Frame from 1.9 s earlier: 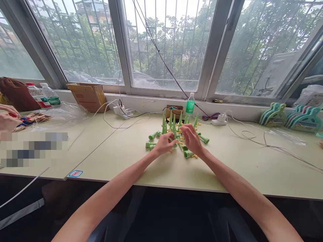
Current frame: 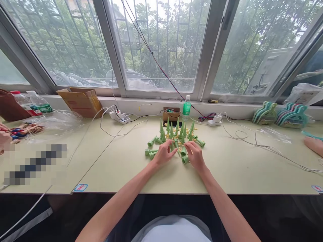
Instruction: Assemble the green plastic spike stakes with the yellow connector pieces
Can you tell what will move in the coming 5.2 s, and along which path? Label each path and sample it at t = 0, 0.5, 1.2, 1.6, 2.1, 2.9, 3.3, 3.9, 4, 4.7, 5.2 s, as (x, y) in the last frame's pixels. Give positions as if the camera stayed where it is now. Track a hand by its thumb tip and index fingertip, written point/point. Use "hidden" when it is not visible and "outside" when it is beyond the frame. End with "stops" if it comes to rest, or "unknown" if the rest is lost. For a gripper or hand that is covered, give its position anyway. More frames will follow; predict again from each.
small green spike piece: hidden hidden hidden hidden (171, 150) (170, 145) (172, 146) (172, 145) stops
yellow connector piece: hidden hidden hidden hidden hidden (185, 149) (182, 150) (179, 152) (179, 151) (179, 149) (179, 148)
right hand: (187, 147)/(183, 147) (188, 148)/(183, 147) (189, 147)/(185, 146) (188, 148)/(185, 148) (188, 148)/(184, 148) (186, 149)/(183, 150) (184, 150)/(182, 151) (181, 151)/(179, 151) stops

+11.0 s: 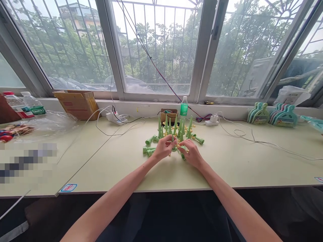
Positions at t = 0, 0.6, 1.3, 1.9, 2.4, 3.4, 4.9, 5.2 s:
small green spike piece: (173, 139) (175, 144) (176, 145) (175, 145) (175, 142) (169, 138) hidden hidden
left hand: (177, 141)/(176, 143) (179, 148)/(180, 146) (179, 148)/(180, 148) (180, 147)/(181, 148) (179, 144)/(180, 146) (173, 139)/(174, 138) stops
right hand: (179, 148)/(179, 148) (181, 146)/(180, 147) (181, 146)/(181, 149) (181, 146)/(182, 152) (182, 145)/(181, 147) (185, 142)/(184, 145) (188, 141)/(188, 144) (190, 141)/(189, 143)

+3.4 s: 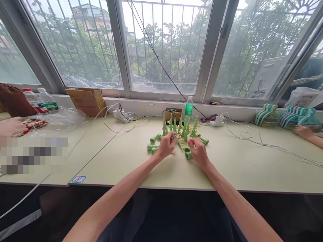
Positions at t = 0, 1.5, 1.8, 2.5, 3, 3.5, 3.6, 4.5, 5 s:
left hand: (177, 138)/(178, 137) (177, 140)/(176, 141) (178, 140)/(177, 139) (179, 140)/(179, 141) (180, 141)/(180, 142) (181, 142)/(181, 143) (181, 144)/(181, 144) (183, 151)/(187, 149) (186, 147)/(186, 143)

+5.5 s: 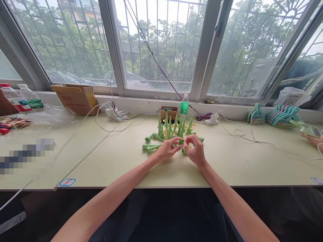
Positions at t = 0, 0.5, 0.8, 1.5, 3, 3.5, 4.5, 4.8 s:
right hand: (186, 142)/(186, 142) (193, 137)/(191, 140) (186, 142)/(188, 145) (187, 142)/(187, 144) (186, 138)/(187, 143) (190, 142)/(190, 144) stops

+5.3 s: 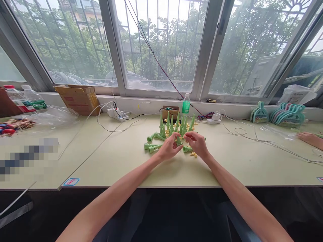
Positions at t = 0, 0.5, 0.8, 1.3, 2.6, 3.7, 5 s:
right hand: (185, 137)/(184, 138) (184, 137)/(184, 138) (183, 137)/(184, 138) (184, 137)/(185, 139) (182, 140)/(181, 139) (182, 140)/(181, 139) (183, 139)/(188, 145)

